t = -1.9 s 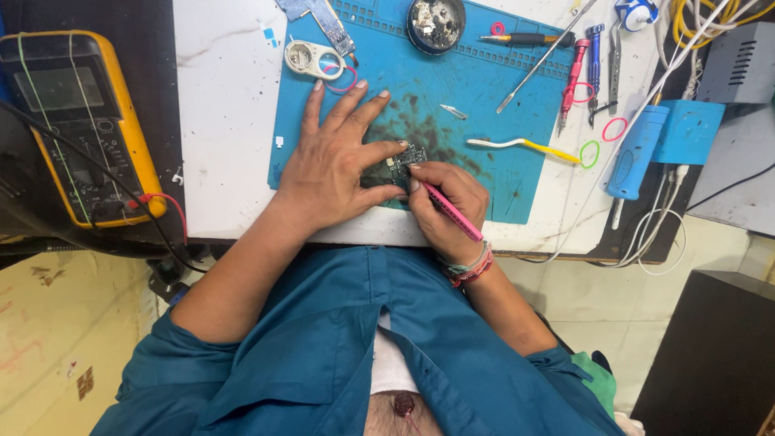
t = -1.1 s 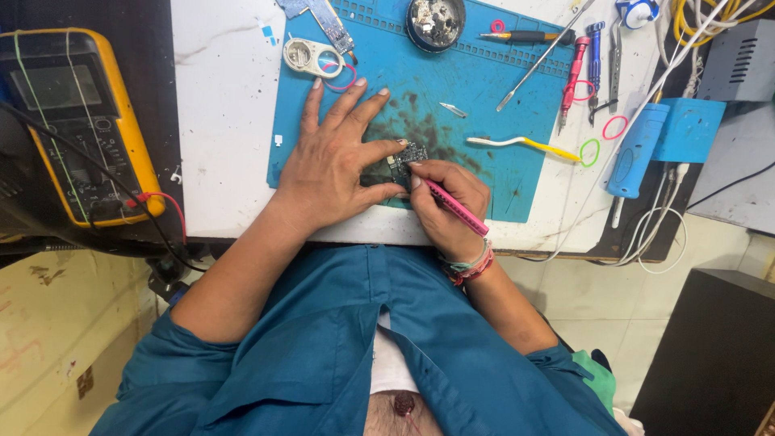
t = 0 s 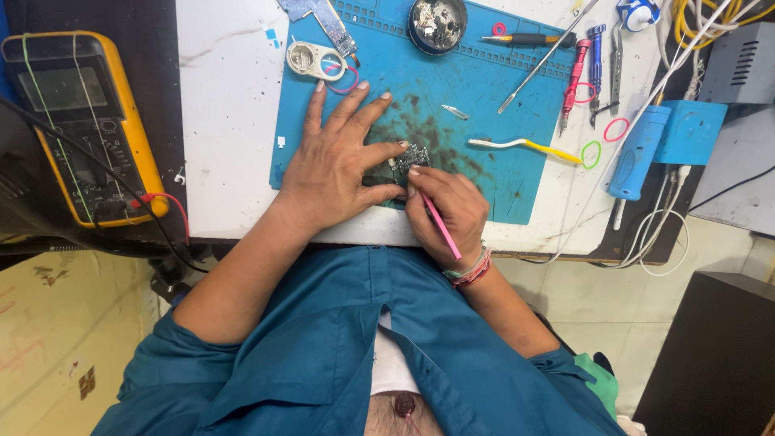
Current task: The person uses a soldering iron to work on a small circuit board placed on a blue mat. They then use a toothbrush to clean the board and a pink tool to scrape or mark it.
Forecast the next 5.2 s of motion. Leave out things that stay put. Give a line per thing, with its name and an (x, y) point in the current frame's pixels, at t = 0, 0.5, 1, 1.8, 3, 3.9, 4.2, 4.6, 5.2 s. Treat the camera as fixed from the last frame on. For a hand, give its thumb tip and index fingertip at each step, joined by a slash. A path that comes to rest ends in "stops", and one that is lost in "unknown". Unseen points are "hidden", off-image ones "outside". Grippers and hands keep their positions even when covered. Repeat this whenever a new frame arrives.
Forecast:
pink-handled scraping tool: (438, 222) (448, 210) (448, 212) (450, 213) stops

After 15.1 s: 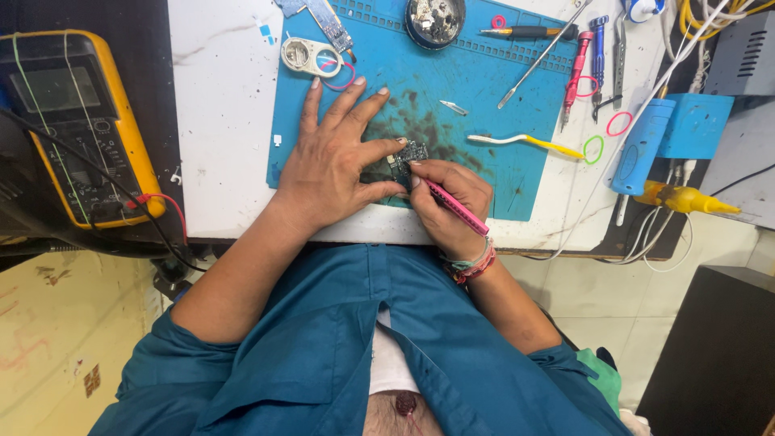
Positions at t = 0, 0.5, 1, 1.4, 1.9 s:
pink-handled scraping tool: (453, 205) (452, 204) (453, 203) (455, 204) (570, 143)
right hand: (417, 178)/(416, 165) (418, 177)/(416, 166) (419, 175)/(417, 164) (420, 178)/(419, 166) (548, 115)/(539, 121)

